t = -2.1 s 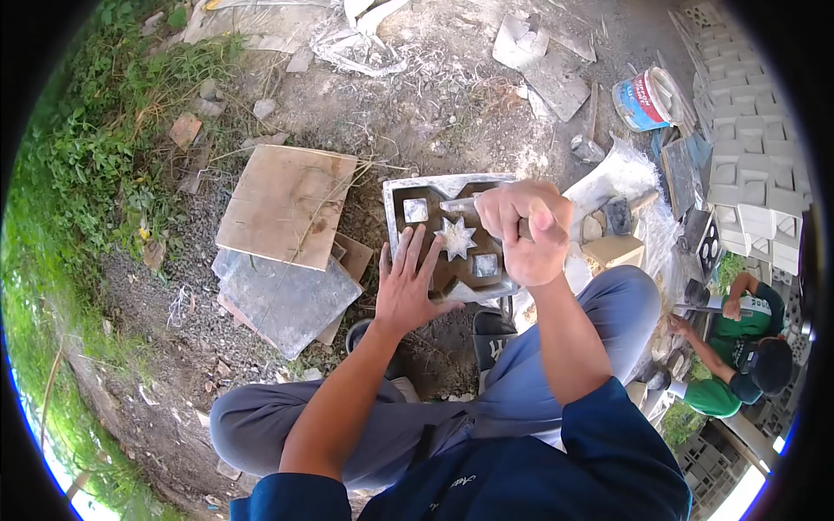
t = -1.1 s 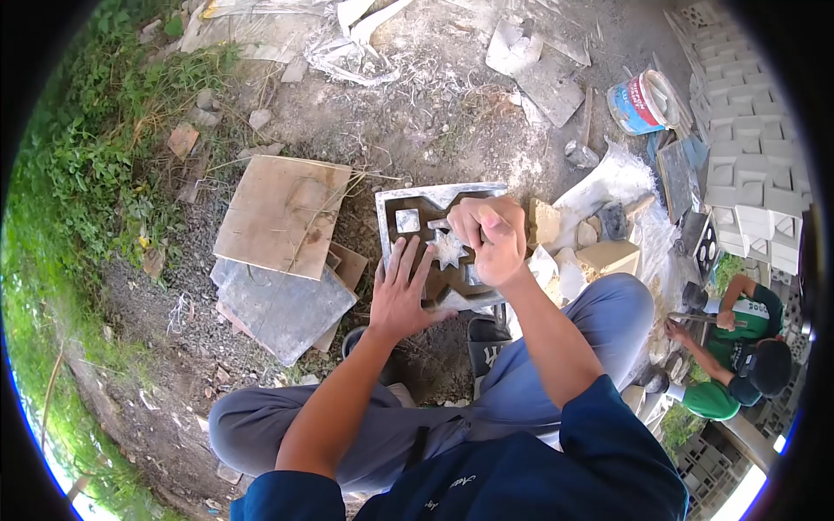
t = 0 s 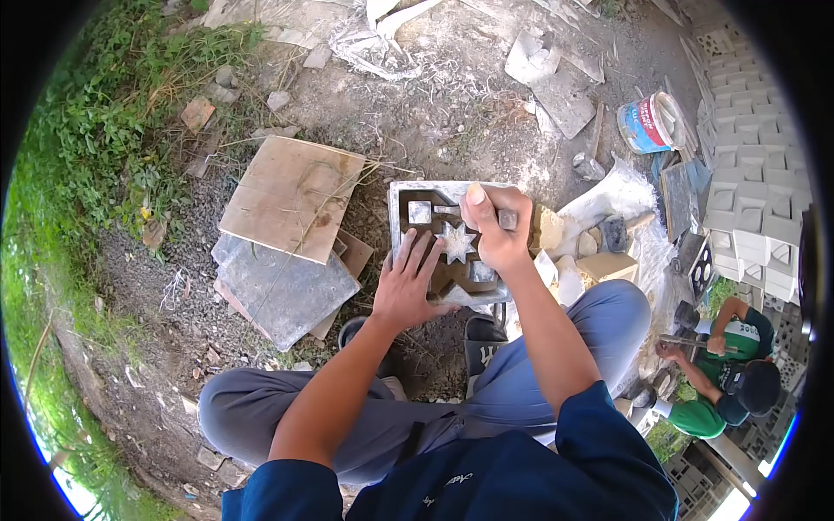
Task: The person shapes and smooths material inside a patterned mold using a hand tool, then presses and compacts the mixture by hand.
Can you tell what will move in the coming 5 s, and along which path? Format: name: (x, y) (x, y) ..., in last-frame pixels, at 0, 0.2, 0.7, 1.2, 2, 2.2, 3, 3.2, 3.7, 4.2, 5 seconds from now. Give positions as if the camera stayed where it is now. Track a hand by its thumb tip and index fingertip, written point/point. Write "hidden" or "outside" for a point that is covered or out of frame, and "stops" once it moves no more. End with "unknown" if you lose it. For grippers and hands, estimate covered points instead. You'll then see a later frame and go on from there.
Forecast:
metal tamping tool: (456, 210) (448, 211) (451, 215) (463, 221) (469, 216) (463, 212) (506, 211) (526, 205) (512, 200) (478, 208) (476, 206)
right hand: (471, 192)/(475, 220) (457, 203)/(467, 228) (464, 212)/(469, 236) (478, 214)/(481, 241) (485, 209)/(490, 240) (475, 202)/(483, 228) (571, 181)/(548, 223) (607, 182)/(572, 206) (590, 189)/(545, 184) (515, 215)/(497, 207) (493, 195)/(497, 210)

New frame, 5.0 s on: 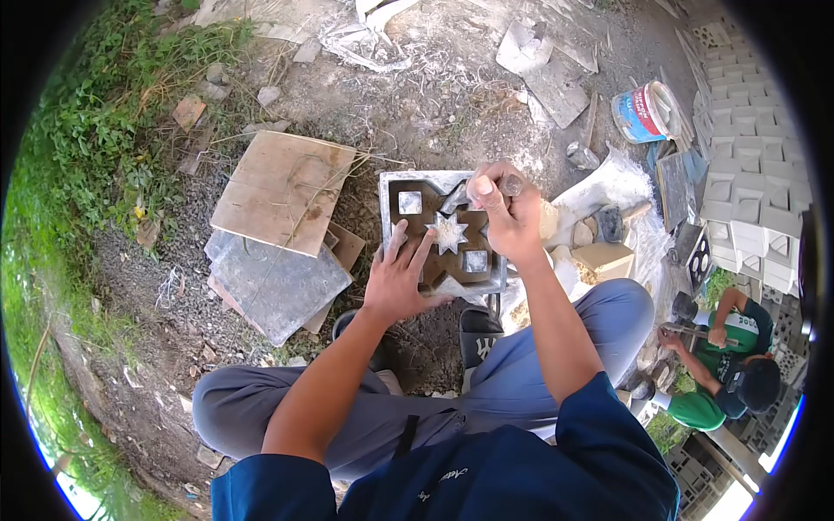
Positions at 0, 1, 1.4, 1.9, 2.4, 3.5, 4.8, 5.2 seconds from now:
metal tamping tool: (464, 194) (481, 203) (464, 210) (467, 212) (497, 231) (483, 225) (492, 215) (475, 205)
right hand: (480, 182)/(486, 198) (490, 197)/(493, 209) (470, 191)/(476, 206) (474, 193)/(484, 207) (573, 188)/(520, 209) (535, 170)/(504, 211) (544, 179)/(527, 220) (505, 177)/(499, 214)

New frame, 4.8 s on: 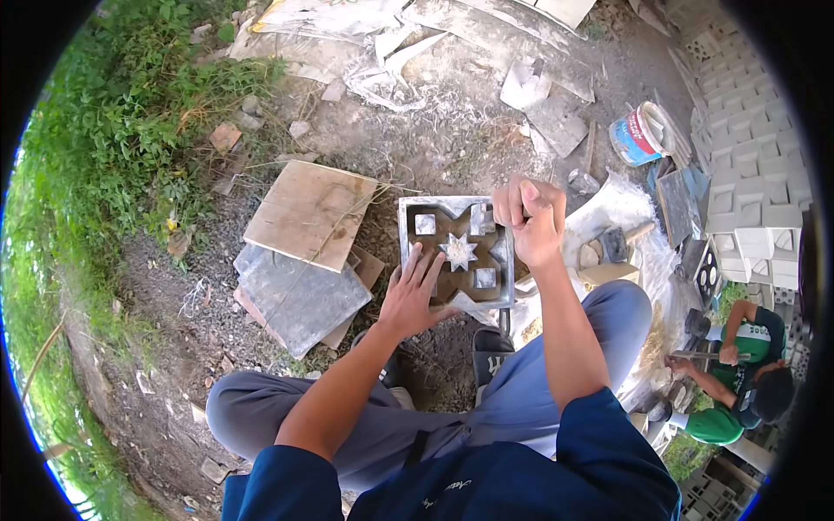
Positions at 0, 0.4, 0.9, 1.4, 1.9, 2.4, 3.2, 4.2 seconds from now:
metal tamping tool: (489, 215) (476, 211) (483, 214) (481, 213) (477, 212) (470, 220) stops
right hand: (527, 181)/(519, 219) (498, 185)/(498, 220) (519, 190)/(512, 229) (484, 170)/(487, 200) (489, 166)/(490, 196) (479, 169)/(481, 198) (494, 180)/(495, 213) (483, 185)/(485, 218)

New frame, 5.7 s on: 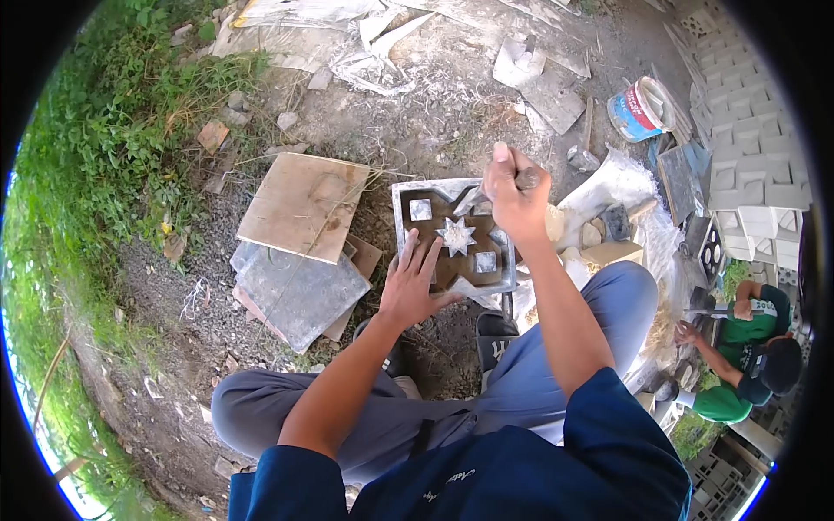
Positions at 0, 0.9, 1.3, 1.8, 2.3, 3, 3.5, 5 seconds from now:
metal tamping tool: (478, 195) (493, 187) (494, 165) (512, 152) (511, 167) (545, 164) (515, 166) (517, 177)
left hand: (457, 298)/(434, 238) (512, 189)/(502, 195) (516, 136)/(504, 177) (535, 123)/(525, 161) (532, 143)/(522, 176) (533, 163)/(539, 171) (530, 147)/(519, 167) (537, 149)/(531, 183)
right hand: (495, 150)/(488, 177) (589, 221)/(575, 180) (586, 146)/(582, 146) (609, 151)/(604, 149) (610, 156)/(603, 154) (605, 156)/(599, 156) stops

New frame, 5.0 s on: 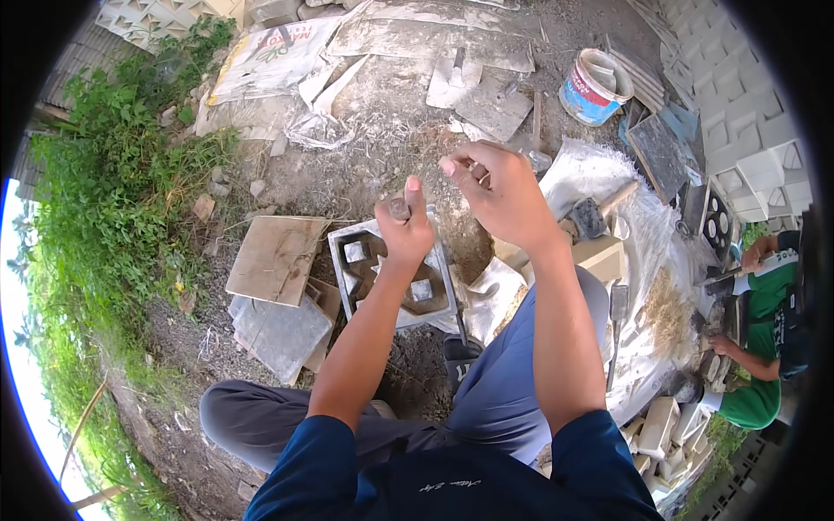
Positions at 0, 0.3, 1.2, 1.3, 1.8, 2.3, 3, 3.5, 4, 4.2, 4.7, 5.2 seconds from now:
metal tamping tool: (397, 208) (391, 201) (400, 205) (399, 212) (393, 225) (376, 253) (380, 259) (378, 258) (396, 241) (398, 243) (397, 214) (408, 222)
left hand: (411, 176)/(417, 210) (404, 167)/(407, 205) (424, 187)/(413, 220) (425, 193)/(412, 229) (421, 202)/(402, 237) (405, 225)/(386, 256) (406, 229)/(392, 258) (405, 232)/(393, 262) (423, 214)/(408, 246) (422, 216)/(410, 250) (426, 207)/(417, 214) (363, 268)/(351, 264)
right hand: (448, 162)/(457, 159) (449, 166)/(456, 163) (436, 167)/(446, 163) (435, 169)/(444, 167) (432, 204)/(443, 205) (432, 193)/(440, 192) (421, 185)/(430, 185) (419, 186)/(429, 188) (420, 188)/(430, 189) (421, 194)/(427, 192) (442, 218)/(425, 200) (373, 231)/(399, 229)

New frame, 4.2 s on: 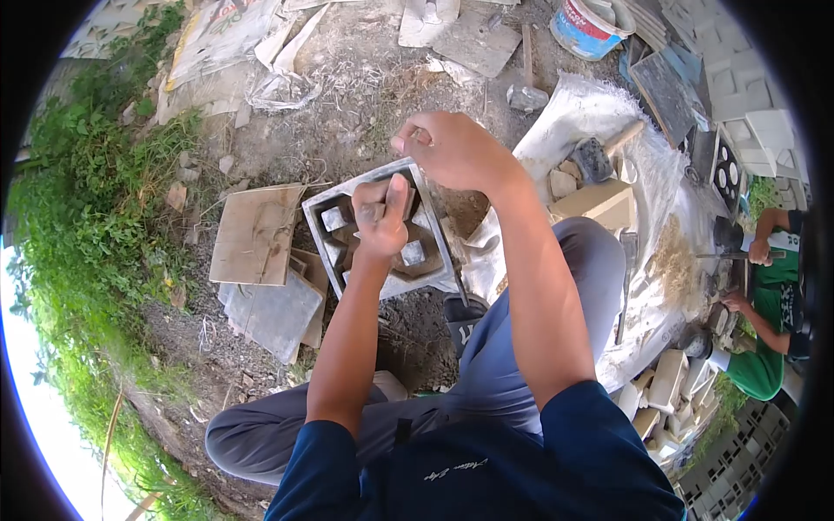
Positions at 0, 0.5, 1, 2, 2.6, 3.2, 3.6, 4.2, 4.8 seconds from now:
metal tamping tool: (373, 212) (370, 175) (381, 186) (373, 202) (377, 166) (378, 179) (390, 151) (391, 158) (401, 169)
left hand: (399, 176)/(389, 218) (404, 163)/(395, 171) (338, 245)/(324, 241) (377, 268)/(348, 227) (371, 262)/(345, 227) unknown
right hand: (395, 149)/(403, 144) (423, 176)/(402, 155) (339, 203)/(373, 194) (372, 139)/(399, 184) (322, 140)/(354, 171) (327, 153)/(356, 184) (352, 132)/(376, 173) (369, 174)/(389, 162) (385, 180)/(398, 153)

